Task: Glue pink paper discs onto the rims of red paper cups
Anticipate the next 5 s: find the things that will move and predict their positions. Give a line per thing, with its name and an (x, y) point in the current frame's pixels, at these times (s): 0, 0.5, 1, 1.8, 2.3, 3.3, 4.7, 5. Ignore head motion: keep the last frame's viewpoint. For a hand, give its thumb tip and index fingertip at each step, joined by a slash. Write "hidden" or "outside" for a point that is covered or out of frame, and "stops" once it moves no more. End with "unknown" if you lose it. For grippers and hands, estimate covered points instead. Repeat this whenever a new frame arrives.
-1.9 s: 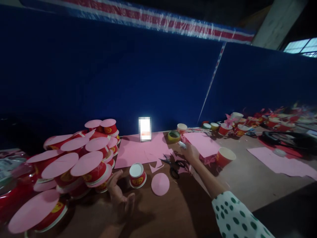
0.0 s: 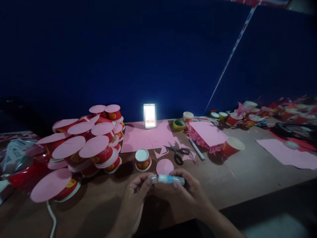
small glue bottle with blue label: (171, 180) (170, 182) (178, 158) (179, 141) stops
pink paper disc: (164, 167) (164, 167) (164, 167) (163, 168) (164, 176) (141, 155) (137, 157) (137, 158)
left hand: (151, 178)/(153, 176) (155, 181)/(155, 180) (149, 180)/(144, 173) (161, 188)/(164, 175) (161, 186)/(159, 169) (138, 155)/(134, 151) (131, 166)/(131, 157) (130, 166)/(129, 157)
right hand: (174, 182)/(170, 177) (173, 185)/(168, 178) (178, 161)/(175, 155) (170, 171)/(165, 162) (169, 183)/(165, 169) (147, 149)/(146, 145) (137, 165)/(133, 152) (136, 166)/(132, 154)

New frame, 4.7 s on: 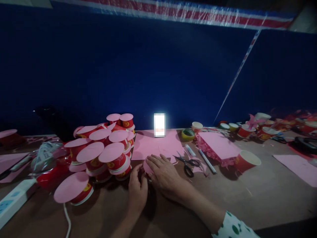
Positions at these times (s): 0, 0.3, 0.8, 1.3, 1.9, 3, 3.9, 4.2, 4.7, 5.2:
pink paper disc: (150, 165) (150, 166) (152, 166) (152, 169) (153, 169) (152, 171) (153, 173) stops
red paper cup: hidden hidden (154, 176) (154, 179) (154, 180) (155, 181) (156, 185) stops
left hand: (143, 173)/(143, 165) (142, 173)/(141, 164) (145, 173)/(147, 161) (146, 174)/(148, 165) (146, 182)/(150, 171) (149, 183)/(151, 171) (150, 180)/(152, 170) (149, 181)/(151, 172) (149, 185)/(151, 176) (148, 189)/(148, 178)
right hand: (150, 174)/(145, 160) (149, 174)/(144, 161) (165, 173)/(157, 163) (163, 174)/(156, 166) (166, 175)/(159, 170) (165, 176)/(158, 171) (167, 177)/(157, 171) (167, 179)/(157, 174) (166, 179)/(158, 174) (168, 178)/(160, 170)

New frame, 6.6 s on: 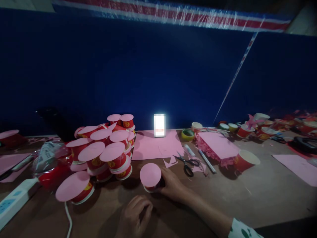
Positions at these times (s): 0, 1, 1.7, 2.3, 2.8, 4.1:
pink paper disc: (150, 175) (137, 186) (106, 192) (99, 189) stops
red paper cup: (152, 186) (141, 196) (112, 203) (107, 197) stops
left hand: (150, 206)/(152, 207) (159, 227)/(153, 223) outside/(153, 234) (156, 237)/(154, 231) unknown
right hand: (154, 192)/(152, 167) (142, 201)/(142, 178) (117, 207)/(116, 187) (123, 198)/(121, 190) (158, 189)/(151, 179) (194, 152)/(193, 152)

